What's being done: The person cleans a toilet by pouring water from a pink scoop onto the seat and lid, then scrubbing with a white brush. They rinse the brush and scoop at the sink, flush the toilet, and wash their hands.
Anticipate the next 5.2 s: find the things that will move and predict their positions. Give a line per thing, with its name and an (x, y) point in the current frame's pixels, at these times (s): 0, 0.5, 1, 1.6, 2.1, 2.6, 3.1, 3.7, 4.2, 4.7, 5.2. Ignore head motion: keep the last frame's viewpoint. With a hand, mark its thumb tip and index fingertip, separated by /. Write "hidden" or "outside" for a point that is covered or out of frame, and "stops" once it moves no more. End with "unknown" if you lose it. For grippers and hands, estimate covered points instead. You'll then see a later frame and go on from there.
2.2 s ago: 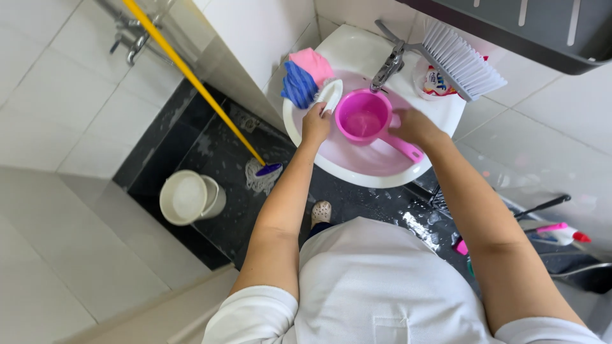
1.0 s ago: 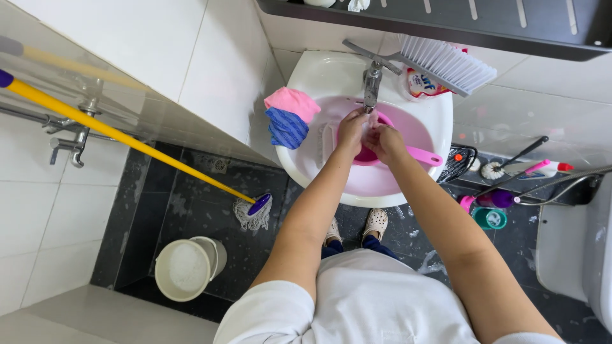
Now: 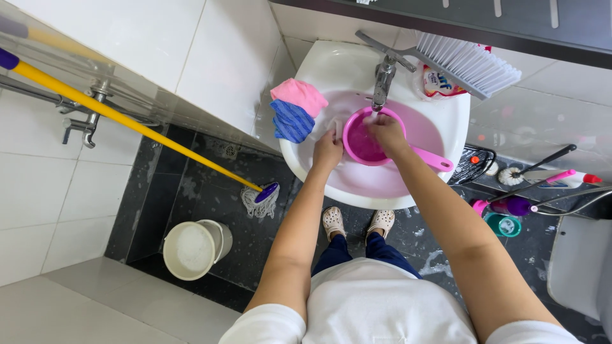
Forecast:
white hand scrub brush: (335, 130) (350, 119) (371, 147) (372, 143) stops
left hand: (340, 138)/(336, 131) (349, 128)/(345, 116) (375, 141)/(375, 129) (359, 124)/(363, 114) (357, 130)/(370, 117) (359, 133)/(366, 118) (364, 139)/(368, 125) (359, 139)/(365, 126) (354, 140)/(363, 125) (355, 132)/(365, 119) (372, 115)/(375, 106)
right hand: (371, 128)/(368, 123) (385, 144)/(382, 136) (383, 159)/(383, 155) (396, 141)/(395, 129) (402, 134)/(406, 117) (400, 133)/(402, 119) (398, 135)/(401, 120) (396, 138)/(397, 125) (393, 138)/(395, 125) (395, 135)/(394, 126) (390, 125)/(388, 116)

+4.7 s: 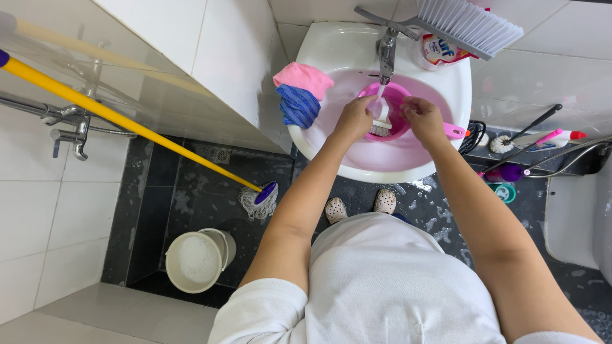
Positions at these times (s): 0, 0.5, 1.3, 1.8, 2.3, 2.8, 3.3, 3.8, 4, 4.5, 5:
pink plastic water scoop: (387, 112) (387, 112) (387, 112) (387, 112) (387, 112) (387, 112) (387, 112) (389, 104) (390, 106) (442, 114) (556, 197)
white hand scrub brush: (381, 119) (381, 119) (381, 119) (381, 119) (381, 119) (381, 119) (384, 119) (383, 96) (382, 102) (438, 106) (555, 198)
chrome sink faucet lever: (388, 41) (388, 41) (388, 41) (388, 41) (388, 41) (388, 41) (391, 32) (396, 17) stops
left hand: (367, 110)/(376, 95) (386, 89)/(387, 80) (374, 99)/(376, 88) (378, 93)/(379, 80) (392, 77)/(396, 66) (388, 71)/(393, 62) (393, 112)/(387, 100) (380, 101)/(386, 89) (382, 103)/(383, 89) (437, 109)/(448, 91) (565, 195)/(581, 187)
right hand: (407, 109)/(404, 100) (405, 97)/(402, 89) (389, 99)/(384, 96) (410, 88)/(406, 83) (422, 64)/(428, 47) (420, 56)/(429, 30) (397, 62)/(395, 47) (403, 137)/(414, 135) (403, 140)/(410, 141) (444, 160)/(447, 162) (531, 241)/(534, 247)

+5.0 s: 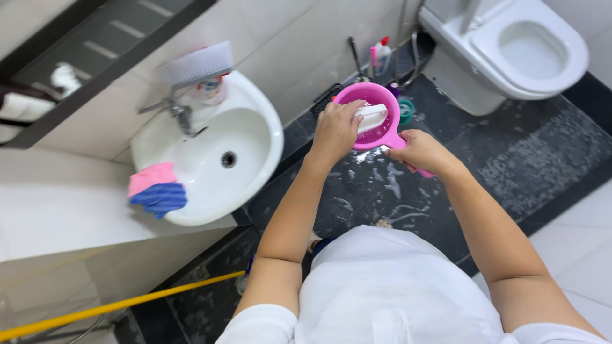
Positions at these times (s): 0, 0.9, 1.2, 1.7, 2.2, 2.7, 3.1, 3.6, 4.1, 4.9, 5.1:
pink plastic water scoop: (369, 117) outside outside outside outside outside outside outside outside outside outside
white hand scrub brush: (370, 118) outside outside outside outside outside outside outside outside outside outside
left hand: (362, 117)/(364, 103) outside outside outside outside outside outside outside outside outside outside
right hand: (388, 155)/(396, 155) outside/(597, 152) outside outside outside outside outside outside outside outside outside

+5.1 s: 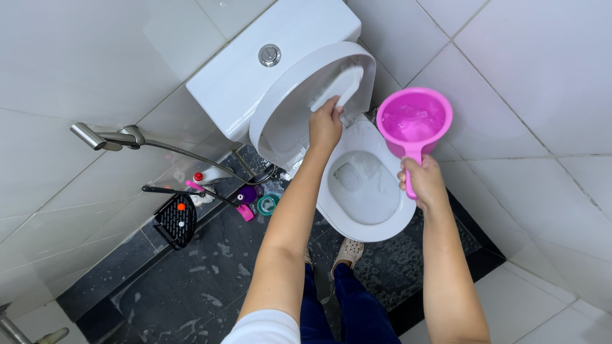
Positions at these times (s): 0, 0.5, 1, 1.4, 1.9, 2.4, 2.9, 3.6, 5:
pink plastic water scoop: (414, 119) (382, 142) (346, 140) (377, 123) (371, 155) (403, 141) (436, 128) (456, 98) (384, 159)
white hand scrub brush: (339, 88) (304, 124) (311, 132) (293, 114) (315, 92) (341, 62) (334, 91) (366, 96) (317, 129)
left hand: (339, 107)/(339, 95) (307, 140)/(305, 130) (315, 143)/(313, 138) (297, 132)/(296, 121) (304, 121)/(302, 104) (333, 77)/(332, 53) (330, 103)/(323, 82) (380, 111)/(383, 98) (319, 147)/(324, 134)
right hand: (405, 157)/(407, 157) (377, 181)/(378, 182) (347, 187)/(354, 177) (368, 168)/(371, 167) (368, 192)/(369, 194) (391, 191)/(392, 190) (429, 179)/(429, 176) (445, 147)/(452, 139) (383, 197)/(382, 195)

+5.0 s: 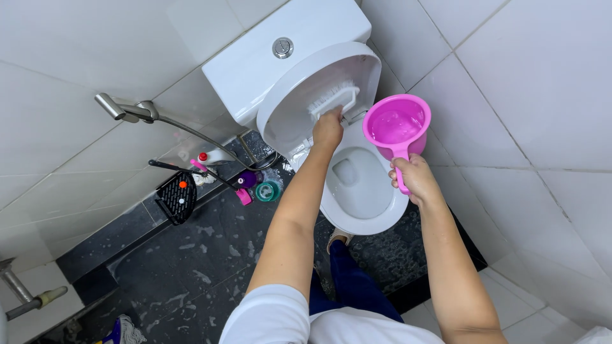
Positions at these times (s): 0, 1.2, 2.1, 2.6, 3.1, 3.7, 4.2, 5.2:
pink plastic water scoop: (397, 124) (384, 113) (396, 96) (419, 92) (399, 151) (366, 176) (365, 164) (415, 170)
white hand scrub brush: (335, 101) (335, 113) (348, 96) (315, 84) (340, 137) (318, 159) (331, 162) (346, 167)
left hand: (335, 119)/(341, 107) (337, 124)/(338, 114) (341, 97)/(343, 81) (305, 86)/(305, 74) (331, 150)/(332, 140) (321, 172)/(321, 163) (331, 175)/(334, 167) (347, 180)/(346, 171)
right hand: (393, 160)/(393, 159) (371, 158)/(376, 154) (384, 153)/(385, 147) (410, 135)/(416, 127) (389, 186)/(388, 187) (356, 212)/(363, 206) (351, 197)/(359, 192) (392, 201)/(397, 199)

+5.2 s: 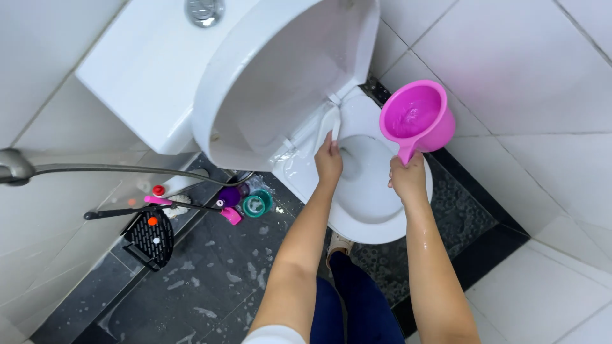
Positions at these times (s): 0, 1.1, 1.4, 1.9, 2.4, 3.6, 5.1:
pink plastic water scoop: (417, 116) (455, 146) (470, 144) (452, 167) (398, 167) (428, 198) (492, 181)
white hand scrub brush: (329, 127) (403, 140) (394, 130) (394, 163) (329, 145) (335, 162) (415, 164)
left hand: (333, 143)/(331, 132) (398, 149)/(400, 140) (393, 140)/(393, 134) (394, 174)/(393, 165) (332, 158)/(331, 147) (334, 171)/(335, 160) (432, 201)/(420, 165)
right hand: (395, 160)/(401, 155) (428, 181)/(438, 175) (444, 183)/(454, 176) (429, 205)/(439, 197) (378, 213)/(390, 198) (416, 233)/(412, 228) (475, 214)/(469, 209)

